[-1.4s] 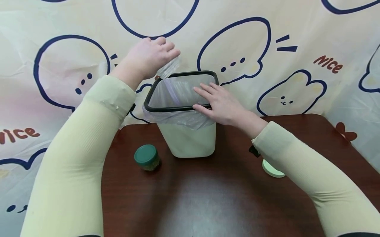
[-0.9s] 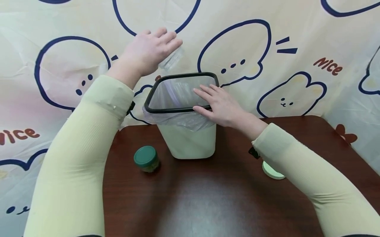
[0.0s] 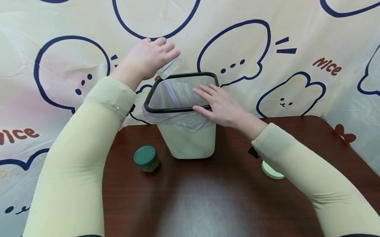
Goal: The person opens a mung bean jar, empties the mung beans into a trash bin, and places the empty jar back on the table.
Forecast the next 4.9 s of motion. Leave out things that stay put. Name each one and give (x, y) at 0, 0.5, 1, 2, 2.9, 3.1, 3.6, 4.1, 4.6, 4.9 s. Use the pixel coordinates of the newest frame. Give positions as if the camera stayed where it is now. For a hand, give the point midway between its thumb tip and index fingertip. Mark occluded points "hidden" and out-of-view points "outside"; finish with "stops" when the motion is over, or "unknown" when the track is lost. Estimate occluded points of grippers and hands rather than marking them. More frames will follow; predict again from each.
empty clear plastic jar: (168, 67) (165, 65) (156, 63) (144, 65) (119, 83) (119, 92) (120, 122) (117, 142) (118, 154) (119, 158)
left hand: (161, 60) (161, 65) (153, 65) (145, 65) (119, 79) (118, 87) (118, 118) (115, 139) (115, 153) (116, 158)

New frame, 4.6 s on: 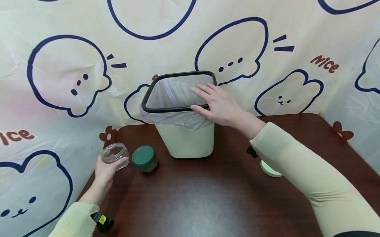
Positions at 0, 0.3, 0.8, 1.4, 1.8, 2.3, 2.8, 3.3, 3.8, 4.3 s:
empty clear plastic jar: (116, 156) (117, 160) (120, 163) stops
left hand: (113, 154) (114, 159) (117, 163) (117, 165) (116, 165) (112, 153) (122, 145) (139, 152) (141, 156) (142, 156)

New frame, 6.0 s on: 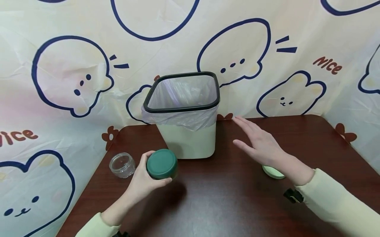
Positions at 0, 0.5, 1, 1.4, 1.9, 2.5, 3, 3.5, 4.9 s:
clear jar of mung beans: (163, 169) (181, 167) (194, 163) (203, 159) (211, 154) (213, 151) (213, 152) (215, 154) (215, 155)
dark green jar lid: (161, 163) (183, 160) (196, 155) (205, 152) (215, 146) (220, 143) (220, 145) (223, 147) (223, 147)
left hand: (160, 165) (180, 162) (194, 159) (205, 157) (212, 156) (216, 153) (216, 155) (219, 157) (219, 157)
right hand: (230, 130) (221, 132) (220, 132) (217, 133) (213, 137) (212, 140) (212, 144) stops

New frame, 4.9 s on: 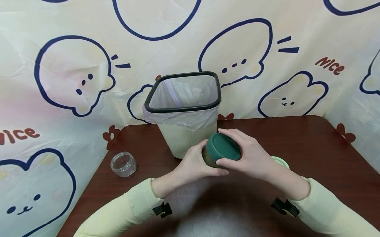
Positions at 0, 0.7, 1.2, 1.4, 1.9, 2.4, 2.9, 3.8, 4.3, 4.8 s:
right hand: (214, 145) (216, 151) (216, 153) (214, 150) (211, 147) (217, 151) (218, 151) (213, 153) (214, 154) (213, 149)

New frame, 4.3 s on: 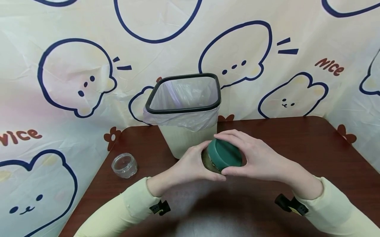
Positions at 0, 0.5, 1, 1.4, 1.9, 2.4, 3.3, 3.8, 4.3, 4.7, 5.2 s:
dark green jar lid: (226, 153) (225, 150) (226, 154) (225, 156) (227, 151) (228, 155) (226, 151) (226, 155) (227, 157) (235, 145) (242, 142)
left hand: (219, 162) (220, 161) (220, 162) (220, 162) (220, 162) (220, 162) (219, 162) (218, 162) (216, 162) (212, 161) (207, 160)
right hand: (213, 154) (213, 149) (213, 157) (213, 157) (214, 148) (214, 156) (212, 150) (213, 156) (217, 161) (225, 147) (233, 142)

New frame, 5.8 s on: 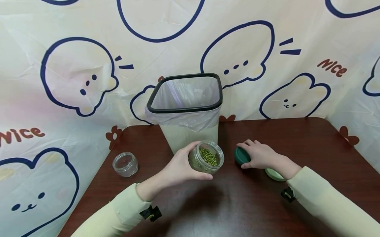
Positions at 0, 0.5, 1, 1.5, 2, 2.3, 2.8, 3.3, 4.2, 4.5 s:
clear jar of mung beans: (206, 158) (205, 158) (201, 155) (192, 151) (179, 144) (174, 142) (164, 134) (149, 117) (149, 82) (152, 75)
left hand: (206, 160) (205, 160) (201, 157) (192, 151) (179, 146) (174, 144) (164, 136) (151, 118) (150, 86) (153, 78)
right hand: (235, 156) (235, 161) (233, 143) (229, 101) (203, 87) (195, 96) (192, 98) (192, 98) unknown

